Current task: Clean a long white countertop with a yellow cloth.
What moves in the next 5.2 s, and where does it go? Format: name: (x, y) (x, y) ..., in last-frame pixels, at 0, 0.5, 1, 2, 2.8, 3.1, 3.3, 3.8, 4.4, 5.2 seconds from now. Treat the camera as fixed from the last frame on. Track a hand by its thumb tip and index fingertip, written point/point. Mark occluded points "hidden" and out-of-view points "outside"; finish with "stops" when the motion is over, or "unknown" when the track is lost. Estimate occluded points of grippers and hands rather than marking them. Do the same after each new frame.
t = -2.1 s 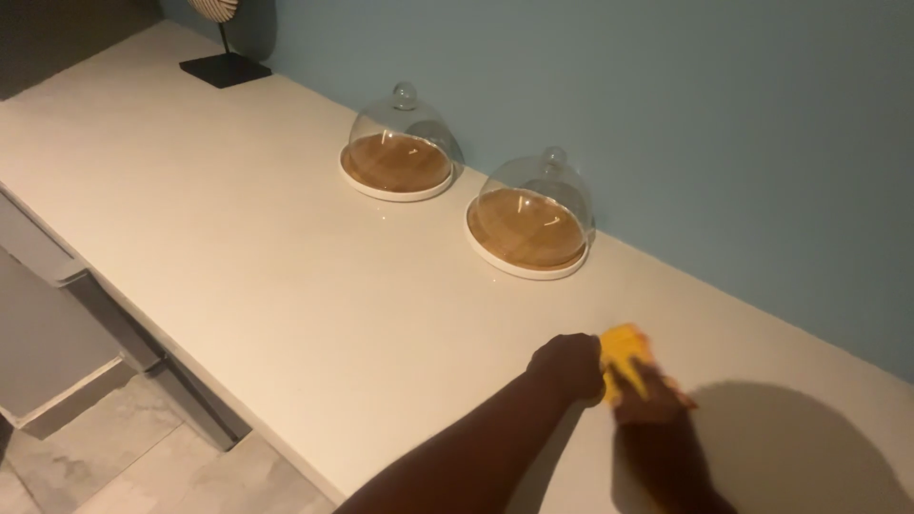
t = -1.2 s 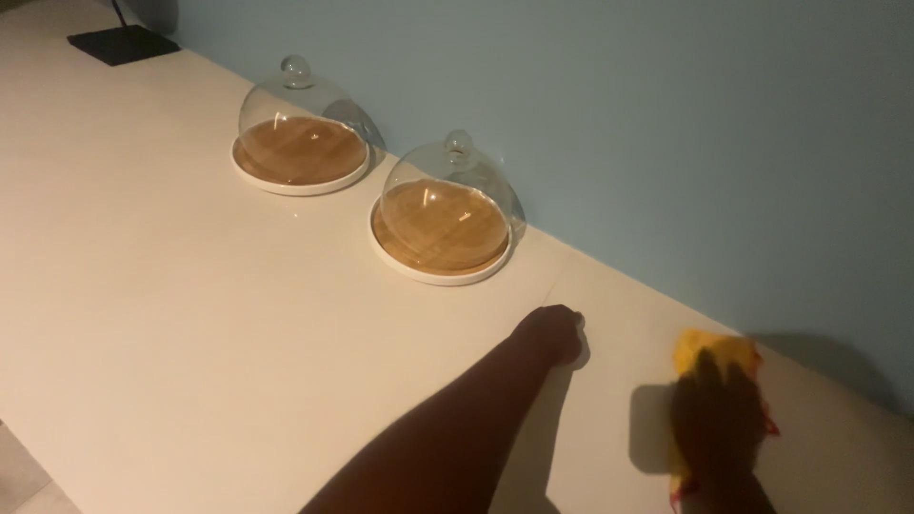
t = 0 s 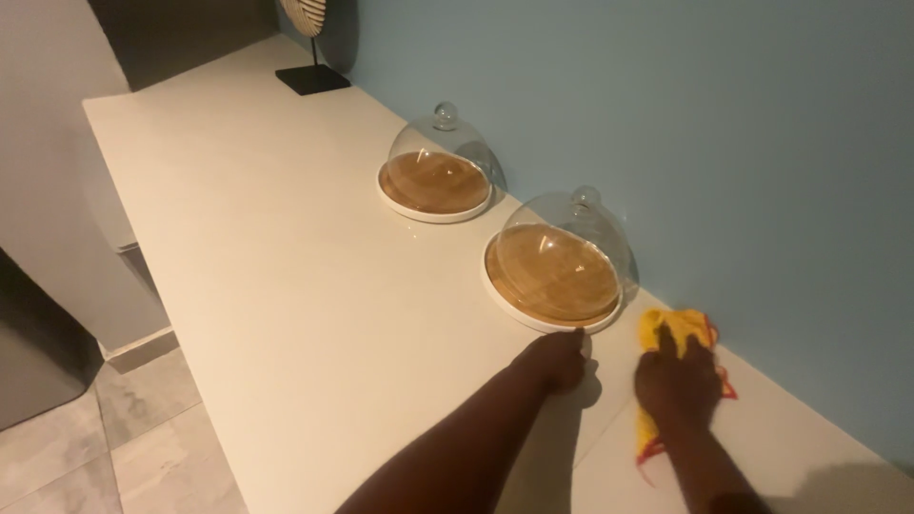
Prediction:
yellow cloth with red trim: (677, 344) (688, 375) (612, 367) (479, 345) (375, 394) (512, 416) (393, 396) (442, 414) (530, 445) (746, 495)
left hand: (582, 363)/(576, 336) (567, 362)/(567, 334) (529, 364)/(524, 364) (373, 365)/(373, 354) (346, 410)/(340, 340) (351, 409)/(342, 340) (345, 407)/(337, 342) (347, 369)/(344, 341) (502, 466)/(474, 401) (679, 480)/(636, 443)
right hand: (654, 353)/(667, 324) (665, 396)/(673, 376) (591, 386)/(602, 352) (461, 360)/(471, 329) (376, 429)/(378, 390) (486, 435)/(504, 406) (382, 430)/(392, 396) (428, 446)/(441, 409) (524, 502)/(529, 457) outside/(724, 489)

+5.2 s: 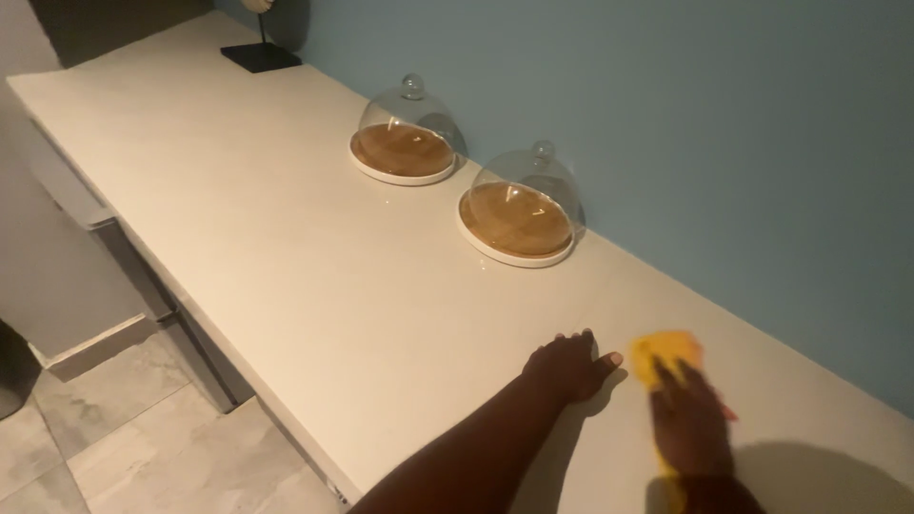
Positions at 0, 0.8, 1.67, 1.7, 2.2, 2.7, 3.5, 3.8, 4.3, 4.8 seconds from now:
yellow cloth with red trim: (667, 364) (692, 330) (697, 355) (699, 353) (680, 319) (672, 299) (707, 381) (746, 372) (773, 400) (809, 442)
left hand: (617, 357)/(584, 344) (660, 342)/(641, 333) (636, 339)/(639, 317) (635, 339)/(637, 318) (648, 340)/(643, 316) (645, 360)/(646, 291) (629, 375)/(641, 322) (631, 375)/(641, 328) (630, 364)/(635, 348) (666, 380)/(665, 368)
right hand: (656, 393)/(652, 364) (684, 353)/(682, 327) (702, 389)/(698, 354) (696, 391)/(689, 353) (678, 349)/(674, 325) (671, 325)/(671, 305) (692, 416)/(691, 389) (721, 391)/(733, 378) (745, 411)/(764, 387) (749, 447)/(767, 432)

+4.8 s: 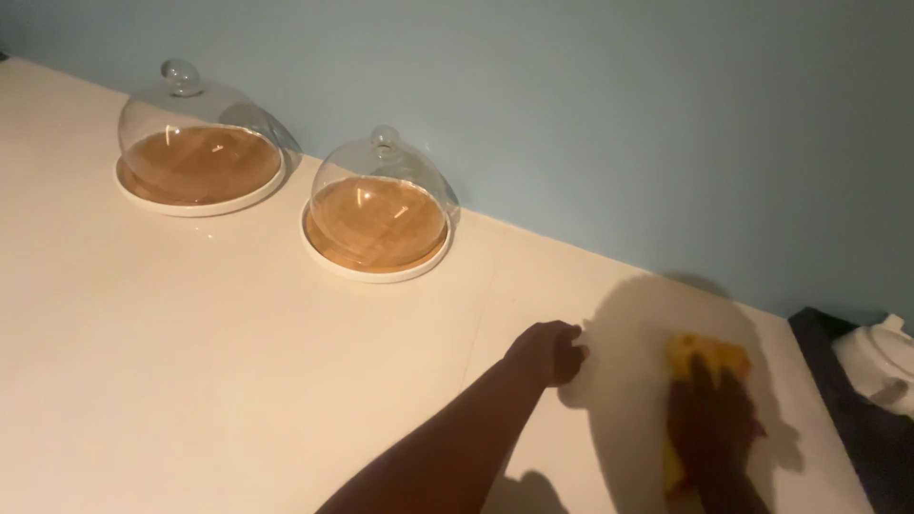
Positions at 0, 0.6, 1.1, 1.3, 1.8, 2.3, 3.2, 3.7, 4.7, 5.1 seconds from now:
yellow cloth with red trim: (708, 370) (722, 369) (712, 387) (696, 361) (727, 363) (676, 360) (619, 333) (654, 316) (744, 388) (679, 401)
left hand: (581, 345)/(577, 330) (567, 362)/(572, 321) (577, 388)/(577, 328) (578, 386)/(579, 330) (576, 331)/(567, 330) (570, 382)/(568, 320) (576, 377)/(571, 332) (577, 395)/(571, 340) (574, 376)/(580, 353) (567, 385)/(559, 377)
right hand: (663, 388)/(673, 368) (685, 392)/(689, 381) (675, 405)/(684, 368) (672, 396)/(679, 387) (703, 392)/(708, 386) (686, 425)/(677, 410) (637, 384)/(633, 371) (636, 342)/(646, 312) (706, 411)/(710, 399) (671, 449)/(665, 415)

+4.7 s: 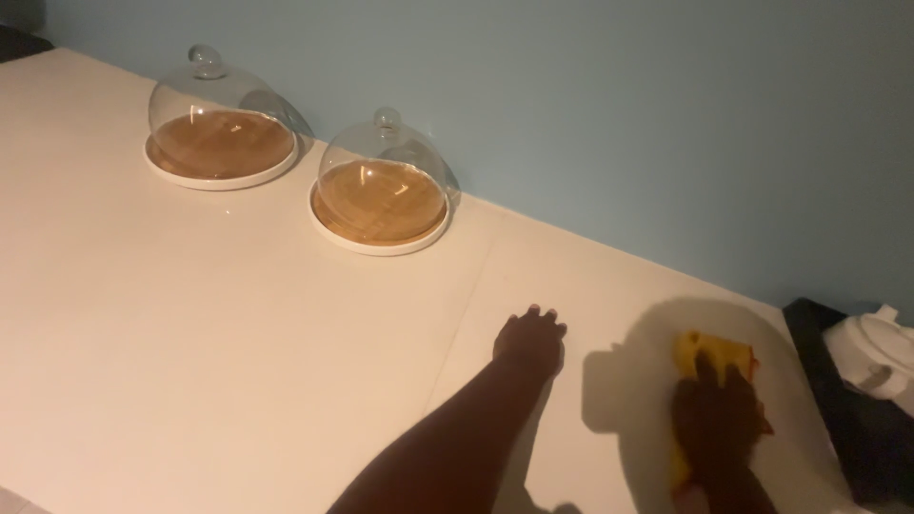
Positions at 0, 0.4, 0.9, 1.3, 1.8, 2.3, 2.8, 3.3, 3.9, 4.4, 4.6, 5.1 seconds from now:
yellow cloth with red trim: (715, 366) (649, 374) (598, 367) (656, 342) (667, 349) (464, 371) (419, 330) (317, 306) (204, 315) (121, 282) (190, 247) (203, 221)
left hand: (551, 350)/(559, 330) (544, 359)/(539, 353) (552, 397)/(533, 325) (567, 389)/(544, 315) (561, 380)/(537, 308) (456, 372)/(448, 324) (405, 363)/(404, 330) (308, 335)/(308, 326) (170, 323)/(177, 319) (69, 361)/(19, 291) (75, 357)/(27, 292) (88, 338)/(40, 285)
right hand: (679, 387)/(685, 377) (640, 420)/(635, 387) (601, 413)/(597, 370) (637, 371)/(646, 338) (646, 368)/(660, 336) (451, 416)/(451, 383) (403, 383)/(407, 338) (316, 354)/(306, 315) (215, 356)/(200, 319) (126, 321)/(119, 284) (170, 275)/(180, 235) (182, 243)/(200, 215)

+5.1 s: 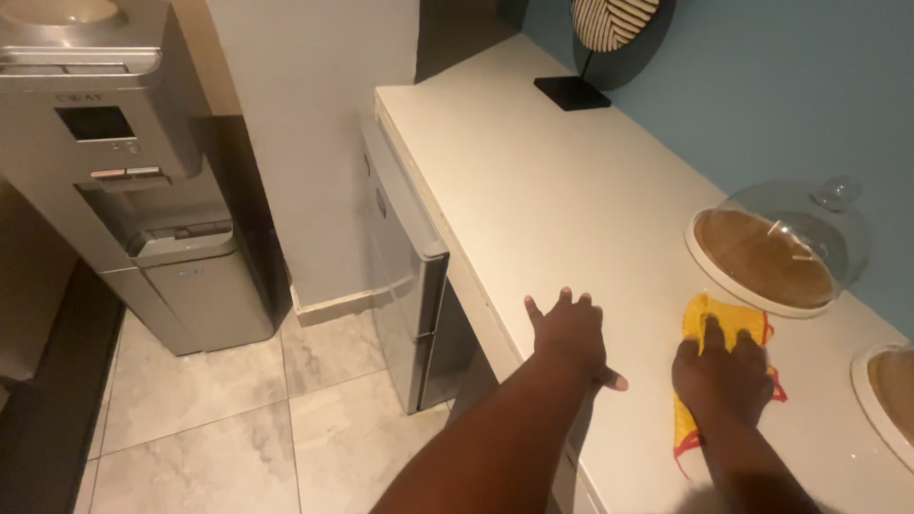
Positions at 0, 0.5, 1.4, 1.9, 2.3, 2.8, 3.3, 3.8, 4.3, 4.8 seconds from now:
yellow cloth with red trim: (725, 331) (729, 317) (652, 305) (639, 277) (594, 276) (496, 210) (435, 175) (411, 148) (403, 146) (494, 199)
left hand: (622, 394)/(590, 318) (626, 399)/(593, 326) (607, 373)/(585, 309) (597, 373)/(575, 306) (576, 352)/(557, 326) (458, 234)/(446, 213) (417, 214)/(411, 157) (400, 154)/(392, 154) (382, 140)/(380, 146) (453, 167)/(453, 195)
right hand: (696, 340)/(717, 320) (705, 329)/(721, 306) (647, 343)/(637, 307) (625, 307)/(620, 275) (594, 312)/(586, 281) (497, 238)/(495, 212) (433, 203)/(431, 185) (409, 170)/(411, 161) (409, 165)/(411, 157) (487, 232)/(492, 226)

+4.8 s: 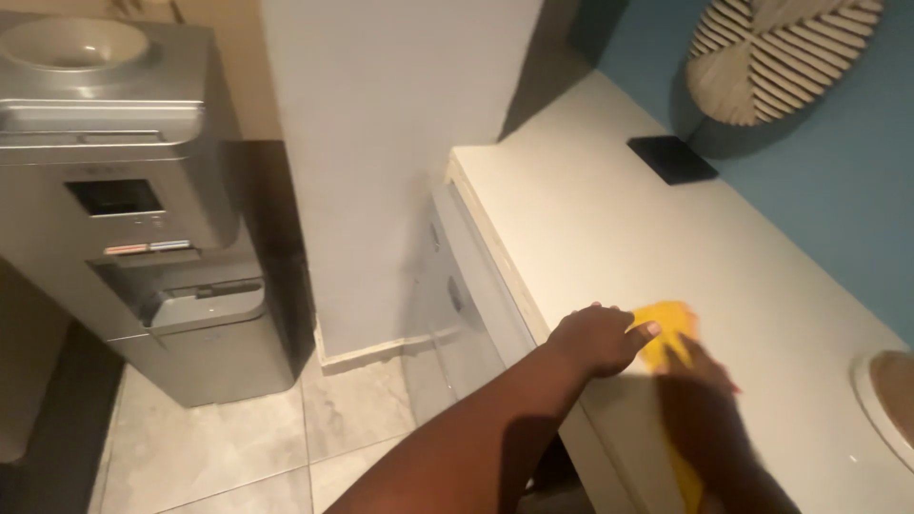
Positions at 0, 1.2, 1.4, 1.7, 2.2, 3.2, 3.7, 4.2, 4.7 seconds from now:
yellow cloth with red trim: (667, 336) outside outside outside outside outside outside outside outside
left hand: (656, 326)/(627, 336) outside/(888, 503) outside/(896, 511) outside/(912, 487) outside outside outside/(899, 482) outside/(911, 488) outside
right hand: (663, 381)/(664, 368) outside outside outside outside outside outside outside outside

